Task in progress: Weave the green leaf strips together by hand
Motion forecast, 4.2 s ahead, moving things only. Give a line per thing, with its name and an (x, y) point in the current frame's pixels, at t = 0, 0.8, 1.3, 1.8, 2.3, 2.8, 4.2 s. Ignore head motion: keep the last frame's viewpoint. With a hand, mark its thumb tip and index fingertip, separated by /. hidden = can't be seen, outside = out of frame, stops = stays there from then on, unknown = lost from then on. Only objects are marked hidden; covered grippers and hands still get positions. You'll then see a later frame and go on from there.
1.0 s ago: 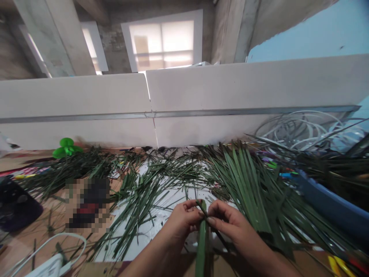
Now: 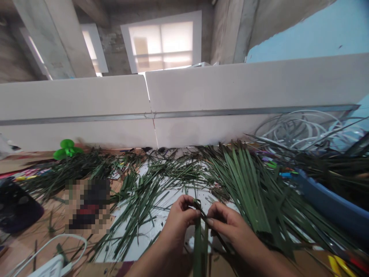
partly woven green palm leaf strips: (203, 221) (203, 221) (208, 216) (210, 212) (215, 209) (210, 211) (211, 212)
left hand: (201, 214)/(194, 204) (201, 203)/(196, 203) (209, 214)/(206, 195) (207, 217)/(203, 189) (201, 221)/(211, 206) (212, 210)/(209, 211) (203, 216)/(211, 208)
right hand: (206, 219)/(212, 223) (207, 220)/(214, 223) (209, 209)/(215, 214) (214, 203)/(216, 207) (219, 197)/(220, 202) (213, 204)/(215, 208) (214, 203)/(215, 207)

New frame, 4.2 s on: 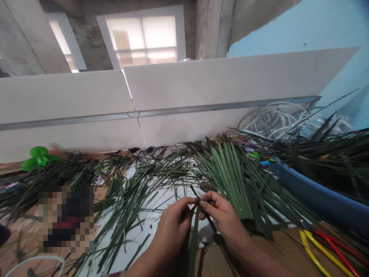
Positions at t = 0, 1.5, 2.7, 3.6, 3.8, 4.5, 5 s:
left hand: (190, 214)/(198, 205) (189, 213)/(199, 214) (194, 209)/(194, 212) (195, 210)/(197, 215) (198, 210)/(196, 211) (195, 206)/(192, 214) (197, 209)/(194, 213)
right hand: (199, 200)/(202, 203) (199, 201)/(199, 201) (196, 205)/(197, 205) (198, 202)/(199, 203) (197, 203)/(199, 206) (196, 206)/(197, 210) (197, 204)/(199, 209)

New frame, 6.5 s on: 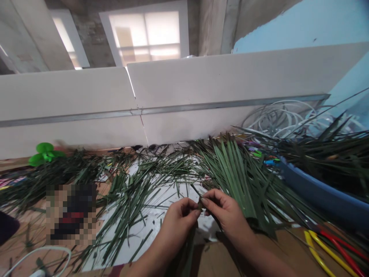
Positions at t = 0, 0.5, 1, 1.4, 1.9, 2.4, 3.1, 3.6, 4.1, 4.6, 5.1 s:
left hand: (202, 211)/(199, 213) (202, 209)/(199, 211) (198, 208)/(196, 212) (199, 206)/(195, 209) (199, 207)/(196, 209) (197, 209)/(198, 209) (194, 207)/(193, 208) (196, 206)/(192, 203) (195, 207)/(191, 207) (196, 207)/(194, 211) (200, 203)/(198, 206)
right hand: (202, 198)/(203, 204) (203, 201)/(202, 206) (201, 204)/(198, 208) (200, 204)/(198, 209) (202, 202)/(199, 206) (202, 205)/(198, 208) (200, 206)/(197, 210) (201, 206)/(197, 211) (200, 207)/(196, 210) (200, 205)/(197, 207) (202, 202)/(199, 205)

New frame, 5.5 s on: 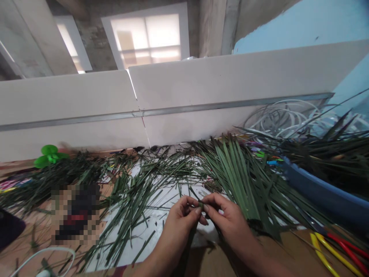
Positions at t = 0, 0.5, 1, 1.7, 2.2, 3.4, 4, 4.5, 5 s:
partly woven green palm leaf strips: (201, 209) (199, 209) (199, 210) (196, 212) stops
left hand: (205, 206)/(199, 208) (204, 205)/(195, 207) (199, 207)/(199, 211) (196, 208)/(191, 207) (198, 212)/(195, 212) (195, 210)/(197, 214) (197, 208)/(196, 212) (196, 211)/(198, 214) (196, 208)/(197, 212)
right hand: (204, 205)/(201, 206) (204, 206)/(201, 207) (204, 205)/(201, 207) (202, 208)/(199, 212) stops

